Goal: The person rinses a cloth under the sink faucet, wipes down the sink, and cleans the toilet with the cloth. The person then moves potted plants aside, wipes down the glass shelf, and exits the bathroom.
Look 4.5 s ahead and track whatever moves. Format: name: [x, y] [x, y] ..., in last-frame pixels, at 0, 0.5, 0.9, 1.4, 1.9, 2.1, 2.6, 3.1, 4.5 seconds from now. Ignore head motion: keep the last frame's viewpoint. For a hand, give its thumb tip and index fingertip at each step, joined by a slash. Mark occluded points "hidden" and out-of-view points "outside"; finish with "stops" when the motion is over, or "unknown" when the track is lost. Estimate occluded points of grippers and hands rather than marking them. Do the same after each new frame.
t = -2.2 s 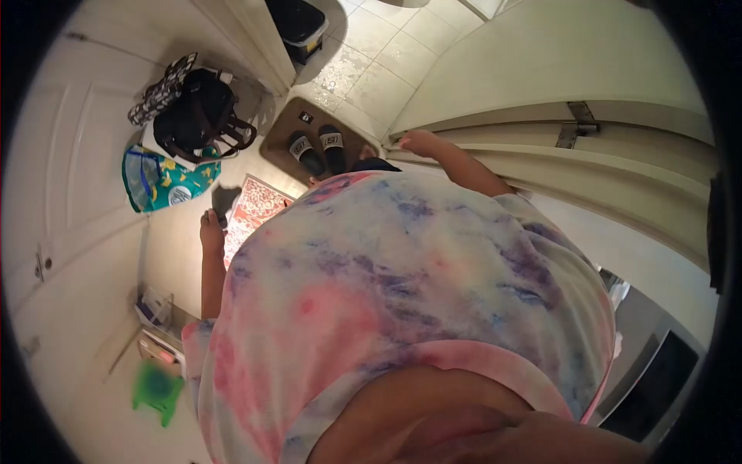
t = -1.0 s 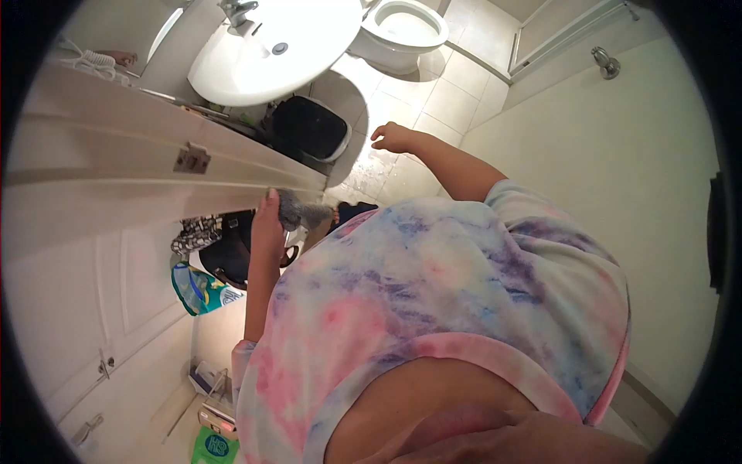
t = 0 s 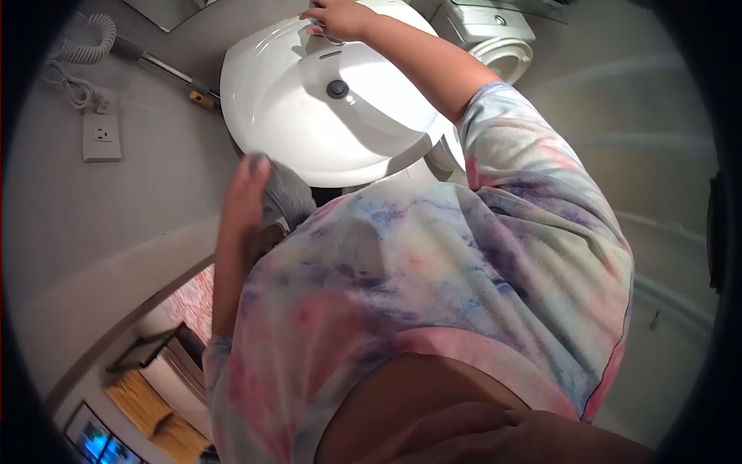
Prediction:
gray cleaning cloth: [285, 195] [349, 103] [353, 106] [335, 82] [345, 96] [356, 85] [354, 74] [324, 45] [382, 39]
left hand: [262, 161]/[265, 158] [351, 72]/[350, 77] [339, 82]/[342, 83] [304, 58]/[314, 58] [338, 85]/[348, 85] [340, 70]/[348, 73] [320, 67]/[325, 69] [341, 46]/[348, 44] [351, 71]/[348, 68]
right hand: [313, 30]/[303, 11] [325, 13]/outside [325, 76]/[324, 79] [346, 91]/[342, 90] [335, 71]/[340, 68] [344, 85]/[341, 80] [373, 50]/[367, 51] [319, 42]/[315, 37] [375, 24]/[372, 10]

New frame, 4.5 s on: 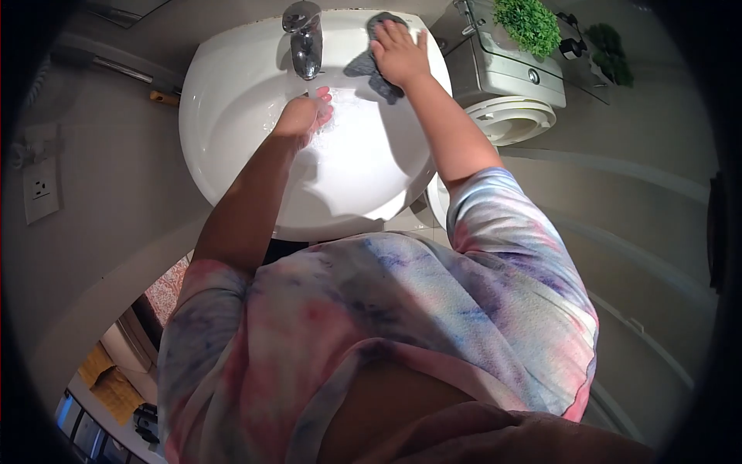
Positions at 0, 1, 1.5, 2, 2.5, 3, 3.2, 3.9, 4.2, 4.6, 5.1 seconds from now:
gray cleaning cloth: [379, 64] [282, 40] [223, 71] [204, 96] [195, 102] [335, 173] [341, 149] [271, 153] [337, 182] [357, 105] [373, 162]
left hand: [324, 100]/[327, 91] [253, 172]/[255, 163] [250, 172]/[252, 164] [251, 173]/[252, 168] [241, 174]/[229, 158] [232, 181]/[225, 164] [234, 179]/[226, 163] [226, 182]/[219, 165] stops
right hand: [374, 44]/[380, 24] [262, 61]/[277, 36] [213, 87]/[213, 64] [196, 104]/[189, 90] [190, 126]/[185, 104] [328, 208]/[324, 188] [323, 186]/[317, 165] [229, 164]/[234, 138] [318, 215]/[314, 192] [342, 133]/[337, 112] [361, 193]/[357, 170]

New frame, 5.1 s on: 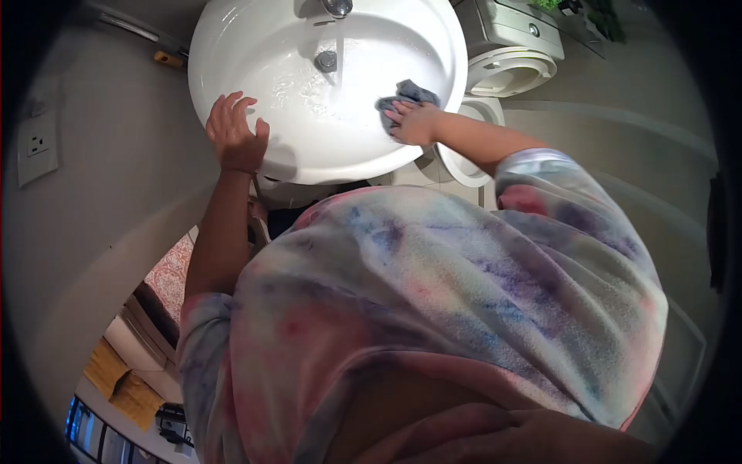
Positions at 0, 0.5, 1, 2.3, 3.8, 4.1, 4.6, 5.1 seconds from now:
gray cleaning cloth: [406, 102] [376, 46] [394, 62] [281, 58] [349, 77] [364, 68] [358, 68] [358, 66]
left hand: [257, 122]/[253, 101] [257, 122]/[251, 100] [256, 121]/[253, 100] [257, 122]/[253, 103] [293, 131]/[306, 108] [321, 107]/[324, 86] [316, 102]/[324, 92] [346, 95]/[351, 87]
right hand: [397, 132]/[388, 112] [365, 66]/[356, 51] [405, 81]/[404, 74] [283, 71]/[285, 69] [361, 102]/[354, 92] [366, 104]/[362, 90] [372, 96]/[372, 77] [342, 111]/[334, 77]

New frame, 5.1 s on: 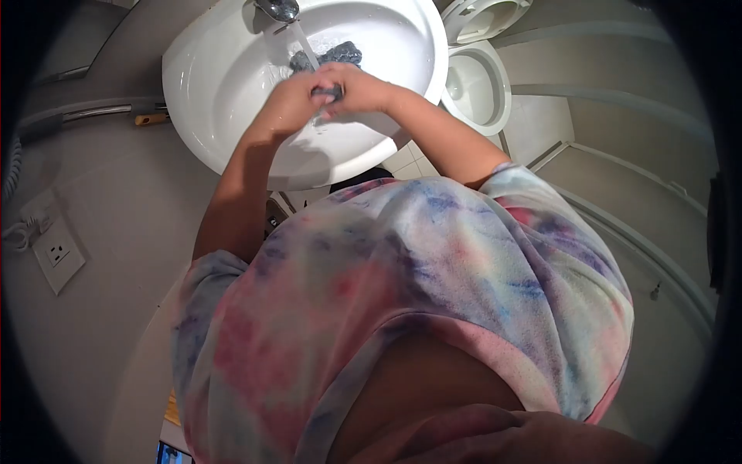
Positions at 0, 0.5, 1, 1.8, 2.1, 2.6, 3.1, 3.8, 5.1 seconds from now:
gray cleaning cloth: [328, 65] [306, 66] [312, 104] [311, 88] [332, 92] [356, 88] [391, 88] [472, 102] [490, 51]
chrome faucet handle: [274, 3] [274, 3] [274, 3] [274, 3] [274, 3] [274, 3] outside outside outside
left hand: [327, 99]/[329, 89] [262, 94]/[275, 101] [300, 91]/[314, 95] [344, 102]/[344, 103] [326, 98]/[325, 101] [339, 96]/[335, 62] [300, 35]/outside [475, 88]/[467, 78] [451, 38]/[453, 31]
right hand: [330, 111]/[311, 82] [315, 80]/[312, 56] [313, 110]/[306, 85] [298, 80]/[282, 66] [334, 65]/[334, 61] [352, 57]/[356, 46] [405, 67]/[400, 58] [481, 101]/[479, 93] [475, 37]/[477, 34]

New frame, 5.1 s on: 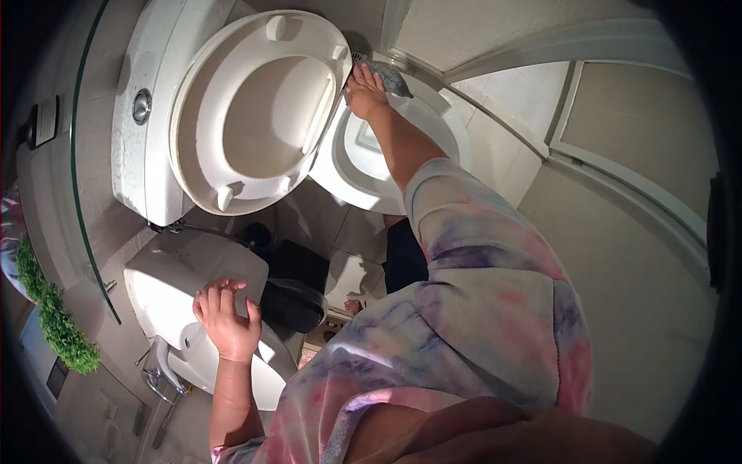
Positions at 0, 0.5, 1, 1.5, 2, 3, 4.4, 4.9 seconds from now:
gray cleaning cloth: [383, 79] [391, 77] [433, 98] [451, 184] [377, 194] [330, 166] [355, 63] [218, 145]
left hand: [248, 302]/[241, 289] [246, 297]/[241, 283] [247, 298]/[243, 278] [304, 234]/[308, 207] [298, 243]/[303, 219] [298, 237]/[293, 209] [246, 196]/[241, 162] [201, 207]/[172, 163]
right hand: [347, 88]/[348, 74] [355, 94]/[356, 72] [420, 104]/[436, 91] [446, 179]/[466, 187] [363, 214]/[369, 193] [325, 192]/[310, 176] [378, 35]/[370, 40] [219, 203]/[199, 185]

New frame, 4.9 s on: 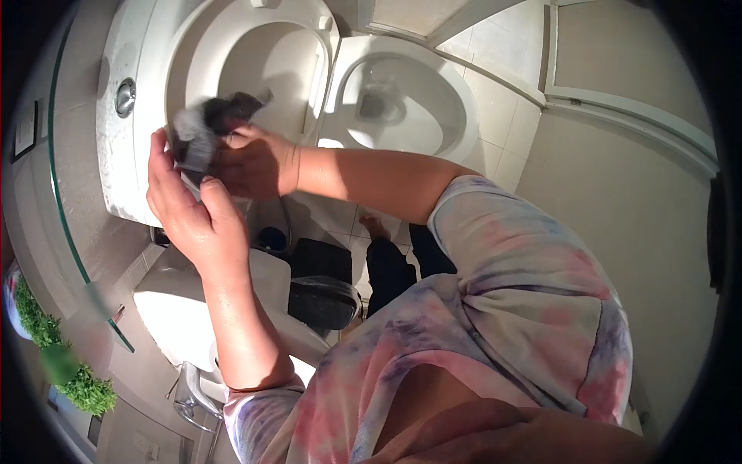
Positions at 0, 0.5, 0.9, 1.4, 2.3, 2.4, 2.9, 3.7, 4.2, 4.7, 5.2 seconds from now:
gray cleaning cloth: [211, 125] [195, 93] [292, 27] [330, 16] [326, 106] [318, 128] [252, 154] [315, 154] [331, 105] [337, 68] [331, 118]
left hand: [199, 181]/[159, 132] [208, 174]/[161, 126] [222, 167]/[171, 118] [228, 164]/[174, 112] [191, 167]/[175, 121] [181, 173]/[172, 126] [169, 174]/[166, 126] [173, 178]/[175, 130] [177, 178]/[173, 124] [175, 175]/[173, 124] [183, 176]/[175, 125]
right hand: [222, 189]/[197, 173] [212, 155]/[218, 139] [281, 52]/[287, 37] [294, 38]/[308, 26] [306, 108]/[325, 102] [302, 129]/[311, 125] [234, 198]/[233, 177] [313, 182]/[308, 170] [320, 131]/[327, 115] [337, 42]/[338, 34] [323, 141]/[325, 132]

